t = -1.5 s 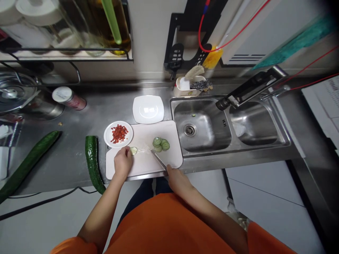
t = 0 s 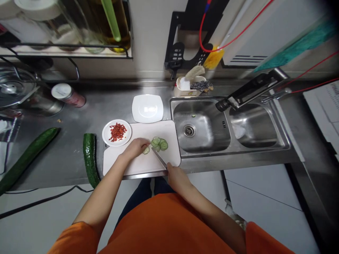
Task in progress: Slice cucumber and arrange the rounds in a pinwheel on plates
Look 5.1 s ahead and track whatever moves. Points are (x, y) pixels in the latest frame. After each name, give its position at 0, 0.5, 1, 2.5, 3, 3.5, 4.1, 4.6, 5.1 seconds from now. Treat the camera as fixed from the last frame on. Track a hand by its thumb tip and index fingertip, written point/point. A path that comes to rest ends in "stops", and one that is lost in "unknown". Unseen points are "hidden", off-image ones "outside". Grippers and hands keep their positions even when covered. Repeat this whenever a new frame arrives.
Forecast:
kitchen knife: (160, 159) (155, 160) (153, 159) (161, 162) (161, 162) (161, 162) (159, 159) (152, 157) (152, 157)
cucumber slice: (146, 150) (146, 149) (146, 149) (131, 149) stops
cucumber slice: hidden hidden hidden (156, 141) (156, 141) (158, 140) (146, 148) stops
left hand: (146, 145)/(150, 145) (144, 154)/(144, 148) (144, 154)/(143, 147) (127, 150)/(125, 149) (156, 142)/(153, 141) (155, 141)/(155, 140) (141, 148)/(142, 148) (142, 152)/(144, 146) (142, 151)/(144, 146)
right hand: (173, 173)/(168, 170) (167, 174)/(161, 169) (164, 173)/(159, 168) (177, 178)/(169, 174) (176, 179)/(168, 173) (176, 178)/(168, 173) (172, 175)/(166, 170) (162, 171)/(157, 165) (161, 171)/(156, 166)

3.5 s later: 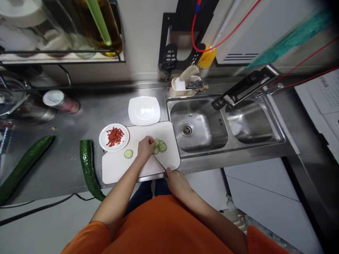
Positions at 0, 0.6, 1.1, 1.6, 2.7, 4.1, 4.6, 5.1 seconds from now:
kitchen knife: (160, 164) (159, 161) (151, 160) (151, 160) (157, 167) (160, 165) (159, 162) (153, 159)
cucumber slice: (156, 143) (144, 151) (145, 151) (144, 150) (145, 151) (127, 153) stops
cucumber slice: hidden (154, 144) (154, 144) (154, 144) (154, 144) (153, 146) (144, 150) (145, 150)
left hand: (153, 143)/(153, 142) (139, 151)/(141, 151) (141, 155)/(143, 149) (141, 155)/(143, 149) (141, 152)/(142, 151) (150, 148)/(150, 145) (142, 153)/(143, 148) (143, 153)/(143, 148)
right hand: (176, 179)/(168, 175) (172, 177)/(166, 172) (162, 174)/(157, 168) (161, 174)/(156, 169) (175, 186)/(166, 177) (175, 182)/(168, 176) (172, 178)/(166, 173) (162, 174)/(157, 166)

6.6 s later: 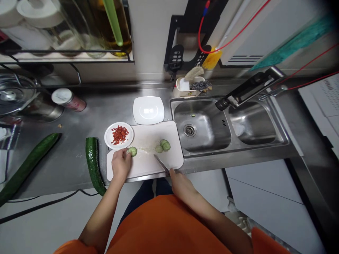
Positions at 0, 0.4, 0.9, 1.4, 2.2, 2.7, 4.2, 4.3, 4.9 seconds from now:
kitchen knife: (163, 164) (165, 166) (166, 165) (162, 159) (154, 153) (157, 159) (164, 159) (164, 160) (166, 164)
cucumber slice: (159, 149) (160, 149) (157, 147) (148, 146) (148, 146) (148, 146) (133, 151) stops
left hand: (131, 152)/(129, 150) (156, 148)/(158, 145) (153, 148)/(154, 148) (144, 144)/(146, 141) (144, 146)/(144, 145) (144, 145)/(145, 145) (128, 152)/(127, 150) (128, 152)/(128, 150) (163, 147)/(165, 144)
right hand: (180, 184)/(171, 176) (183, 185)/(174, 177) (183, 184)/(174, 177) (176, 176)/(169, 169) (163, 170)/(158, 164) (168, 178)/(163, 171) (178, 176)/(172, 171) (179, 177)/(172, 172) (179, 180)/(172, 173)

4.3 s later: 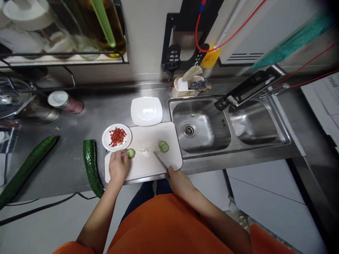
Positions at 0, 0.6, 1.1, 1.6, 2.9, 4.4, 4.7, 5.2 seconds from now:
kitchen knife: (162, 162) (164, 166) (167, 167) (177, 164) (177, 160) (155, 157) stops
cucumber slice: (165, 147) (165, 147) (166, 149) (165, 147) (164, 146) (148, 148) stops
left hand: (126, 154)/(125, 152) (161, 149)/(163, 145) (165, 146)/(166, 146) (164, 151)/(163, 149) (163, 151)/(163, 149) (146, 152)/(146, 146) stops
right hand: (177, 179)/(170, 174) (177, 182)/(170, 175) (181, 183)/(175, 177) (185, 177)/(182, 173) (183, 173)/(181, 171) (164, 172)/(159, 164) stops

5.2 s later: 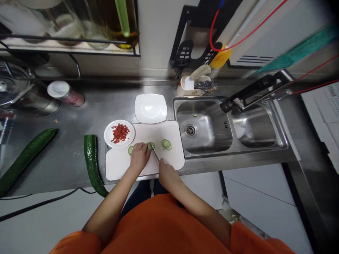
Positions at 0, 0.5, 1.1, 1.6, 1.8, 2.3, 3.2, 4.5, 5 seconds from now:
kitchen knife: (157, 156) (161, 162) (164, 162) (166, 163) (167, 164) (174, 163) (173, 161) (158, 156) (164, 163)
cucumber slice: (151, 146) (151, 146) (133, 150) stops
cucumber slice: hidden hidden (166, 144) (166, 144) (167, 144) (167, 144) (152, 146) stops
left hand: (149, 150)/(149, 145) (148, 150)/(148, 145) (129, 152)/(128, 152) (159, 146)/(159, 141) (164, 145)/(166, 141) (165, 146)/(167, 142) (150, 146)/(151, 142) (150, 150)/(149, 145) (149, 148)/(149, 147)
right hand: (166, 171)/(160, 164) (174, 181)/(168, 174) (179, 180)/(172, 174) (181, 182)/(173, 175) (182, 181)/(174, 175) (187, 179)/(181, 175) (185, 176)/(180, 173) (167, 171)/(162, 164) (179, 182)/(172, 176)

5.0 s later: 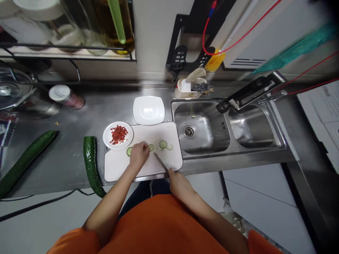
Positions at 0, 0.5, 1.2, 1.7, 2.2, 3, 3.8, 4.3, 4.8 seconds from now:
kitchen knife: (162, 163) (163, 162) (164, 163) (165, 164) (164, 162) (158, 158) (156, 156) (155, 157) (159, 162)
cucumber slice: (150, 147) (141, 149) (129, 151) stops
cucumber slice: (163, 144) (163, 144) (163, 144) (164, 145) (158, 146) (149, 147) stops
right hand: (177, 182)/(170, 176) (179, 180)/(171, 175) (180, 180)/(172, 174) (179, 180)/(172, 174) (181, 179)/(173, 174) (169, 171)/(164, 164) (165, 170)/(161, 164) (164, 171)/(159, 163) (172, 179)/(165, 172)

